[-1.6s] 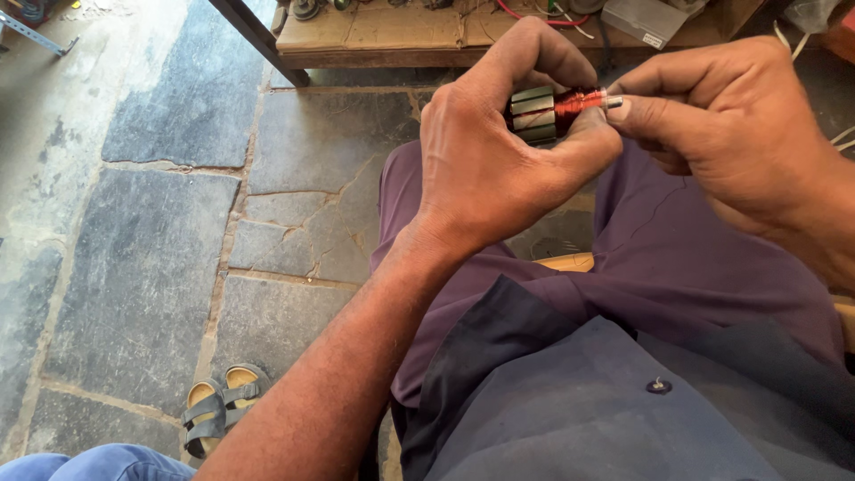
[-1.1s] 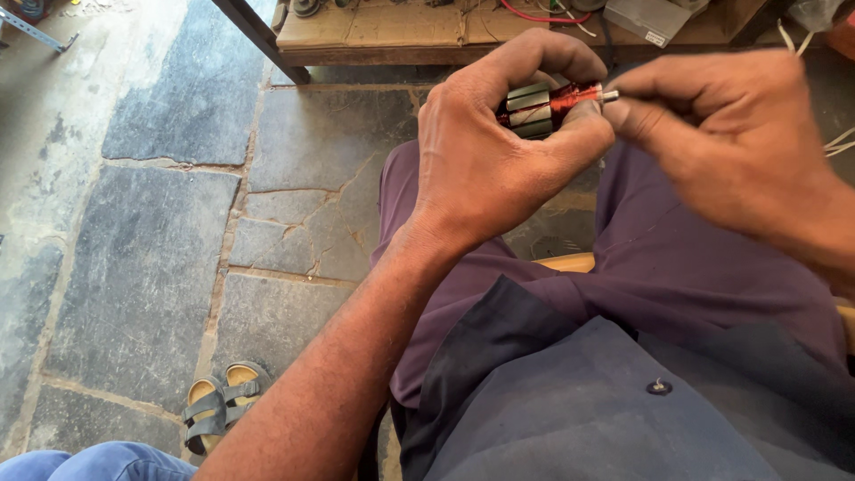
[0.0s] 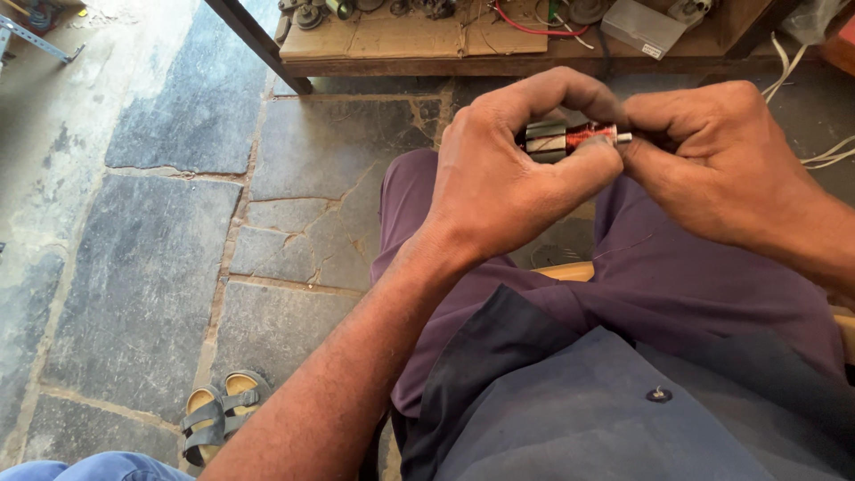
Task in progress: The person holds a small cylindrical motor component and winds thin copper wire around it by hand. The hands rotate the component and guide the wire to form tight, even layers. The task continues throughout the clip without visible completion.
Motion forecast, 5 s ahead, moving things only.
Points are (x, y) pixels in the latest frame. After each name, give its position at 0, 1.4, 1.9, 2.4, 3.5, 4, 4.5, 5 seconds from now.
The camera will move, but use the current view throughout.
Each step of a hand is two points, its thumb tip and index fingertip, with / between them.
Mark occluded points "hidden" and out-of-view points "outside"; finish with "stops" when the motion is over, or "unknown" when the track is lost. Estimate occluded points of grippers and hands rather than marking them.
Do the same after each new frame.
copper-wound motor armature: (562, 140) (570, 130) (558, 113) (533, 104) (569, 129) (540, 110) (580, 135) (564, 109)
thin copper wire: (620, 142) (619, 101) (617, 94) (589, 119) (628, 107) (589, 131) (632, 110) (617, 116)
left hand: (609, 149)/(609, 111) (605, 149)/(597, 111) (597, 122)/(600, 79) (577, 110)/(567, 66) (600, 159)/(607, 104) (581, 131)/(579, 74) (620, 165)/(612, 115) (613, 131)/(610, 70)
right hand: (615, 143)/(604, 141) (629, 84)/(629, 76) (622, 99)/(602, 111) (608, 153)/(607, 132) (620, 117)/(606, 137) (605, 163)/(593, 141) (648, 81)/(639, 85) (612, 128)/(589, 129)

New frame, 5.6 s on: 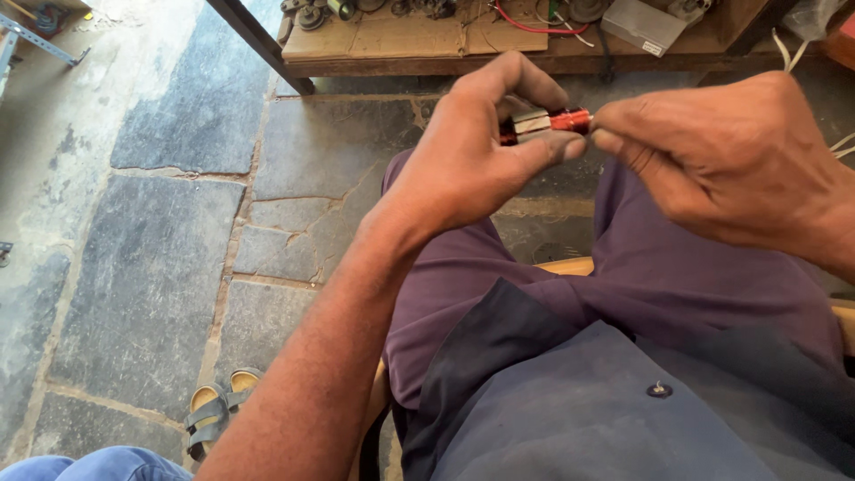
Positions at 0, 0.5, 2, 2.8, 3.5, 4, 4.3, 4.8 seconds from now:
copper-wound motor armature: (544, 124) (565, 131) (580, 85) (560, 93) (601, 115) (563, 87) (557, 98) (580, 120)
thin copper wire: (590, 123) (605, 108) (617, 78) (606, 99) (638, 93) (600, 102) (601, 112) (622, 97)
left hand: (582, 145)/(558, 98) (606, 162)/(585, 116) (591, 82)/(595, 86) (573, 108)/(557, 68) (614, 136)/(612, 91) (574, 105)/(571, 62) (571, 120)/(569, 74) (605, 148)/(597, 91)
right hand: (609, 146)/(602, 122) (623, 101)/(605, 115) (624, 82)/(614, 129) (630, 108)/(617, 106) (655, 68)/(638, 92) (609, 135)/(601, 140) (614, 117)/(612, 107) (636, 80)/(643, 81)

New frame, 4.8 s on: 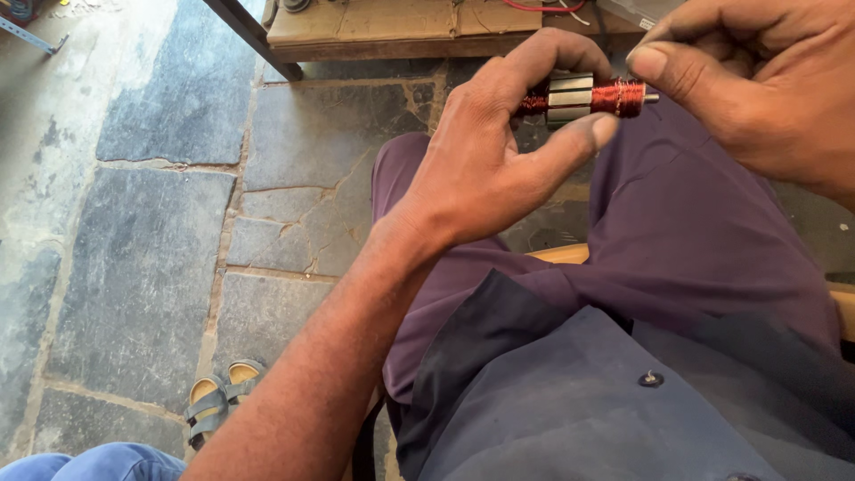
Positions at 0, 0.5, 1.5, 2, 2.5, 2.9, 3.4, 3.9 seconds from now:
copper-wound motor armature: (580, 99) (583, 96) (545, 59) (571, 66) (600, 110) (605, 113) (609, 108) (594, 67)
thin copper wire: (624, 73) (629, 71) (592, 69) (611, 64) (644, 79) (641, 85) (640, 82) (637, 47)
left hand: (606, 128)/(598, 67) (620, 130)/(592, 68) (596, 63)/(566, 27) (585, 89)/(563, 38) (606, 139)/(584, 100) (609, 145)/(594, 100) (618, 140)/(608, 89) (610, 96)/(617, 13)
right hand: (639, 55)/(646, 56) (645, 54)/(630, 58) (605, 97)/(591, 86) (626, 79)/(615, 71) (662, 54)/(656, 58) (655, 52)/(645, 59) (646, 61)/(642, 60) (658, 56)/(623, 54)

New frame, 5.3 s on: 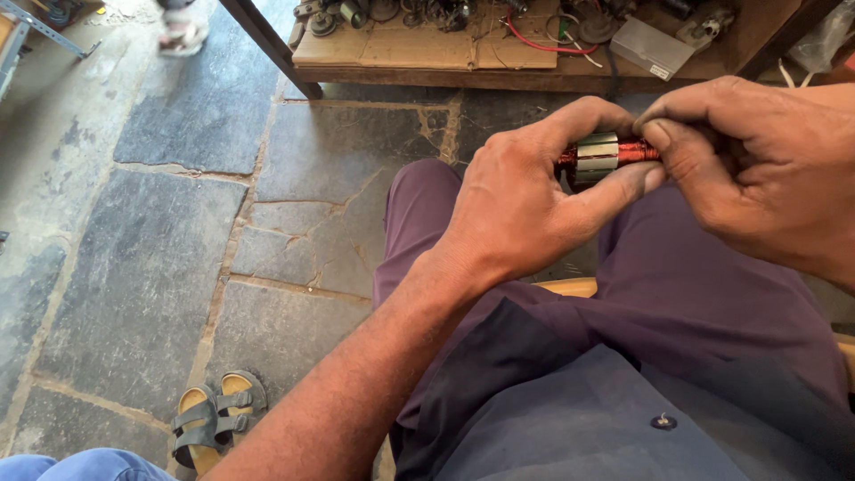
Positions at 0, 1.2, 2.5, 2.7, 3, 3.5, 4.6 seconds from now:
copper-wound motor armature: (604, 155) (618, 164) (540, 97) (555, 102) (554, 112) (558, 113) (597, 161)
thin copper wire: (643, 139) (654, 141) (590, 127) (587, 122) (589, 127) (590, 133) (622, 146)
left hand: (652, 184)/(632, 131) (666, 192)/(621, 142) (582, 92)/(574, 75) (558, 83)/(570, 75) (558, 87)/(563, 77) (553, 82)/(563, 80) (651, 172)/(635, 130)
right hand: (655, 120)/(654, 118) (651, 120)/(652, 114) (610, 154)/(598, 139) (610, 156)/(602, 139) (611, 158)/(602, 144) (613, 170)/(602, 153) (646, 140)/(641, 126)

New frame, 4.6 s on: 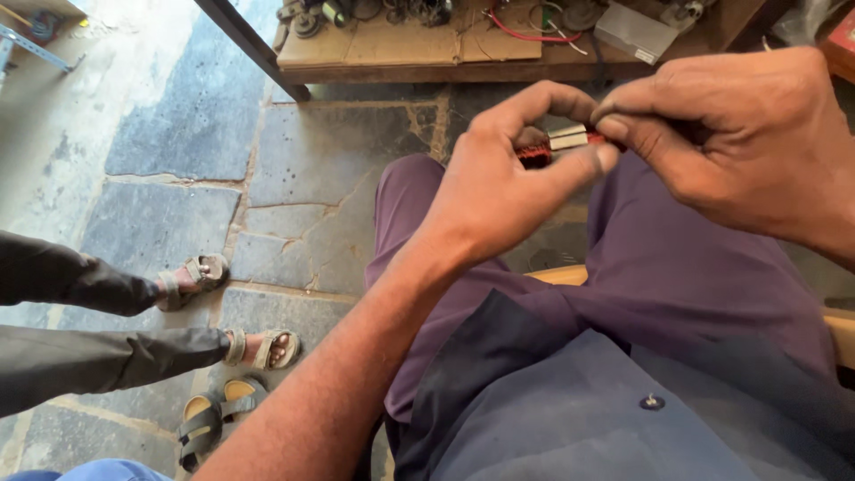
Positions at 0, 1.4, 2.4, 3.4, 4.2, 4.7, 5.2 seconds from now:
copper-wound motor armature: (569, 142) (532, 84) (559, 120) (560, 117) (538, 60) (579, 122) (586, 101)
thin copper wire: (594, 126) (574, 82) (599, 101) (596, 101) (581, 87) (610, 102) (633, 88)
left hand: (622, 150)/(606, 108) (506, 45)/(549, 44) (561, 81)/(579, 93) (574, 136)/(553, 78) (557, 86)/(510, 43) (600, 147)/(588, 93) (600, 141)/(581, 74)
right hand: (617, 118)/(612, 104) (599, 105)/(596, 88) (620, 93)/(621, 85) (609, 80)/(604, 76) (587, 120)/(580, 110) (620, 83)/(622, 81) (624, 94)/(608, 83)

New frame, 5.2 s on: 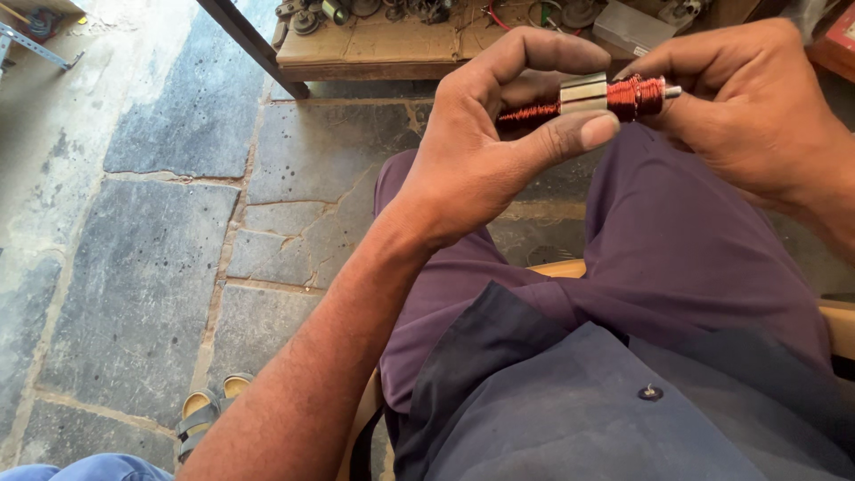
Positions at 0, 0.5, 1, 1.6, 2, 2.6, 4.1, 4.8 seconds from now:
copper-wound motor armature: (590, 99) (566, 107) (573, 96) (555, 110) (549, 107) (557, 132) (548, 117) (562, 136)
thin copper wire: (636, 88) (590, 104) (610, 63) (604, 74) (620, 65) (616, 86) (611, 86) (632, 88)
left hand: (605, 137)/(586, 73) (590, 138)/(571, 83) (544, 73)/(587, 57) (527, 67)/(581, 61) (514, 63)/(575, 75) (527, 62)/(599, 83) (572, 89)/(578, 76) (611, 142)/(600, 103)
right hand: (627, 94)/(612, 83) (603, 105)/(598, 103) (644, 59)/(635, 67) (658, 68)/(635, 59) (667, 57)/(622, 71) (670, 47)/(638, 91) (650, 64)/(642, 85) (682, 33)/(656, 58)

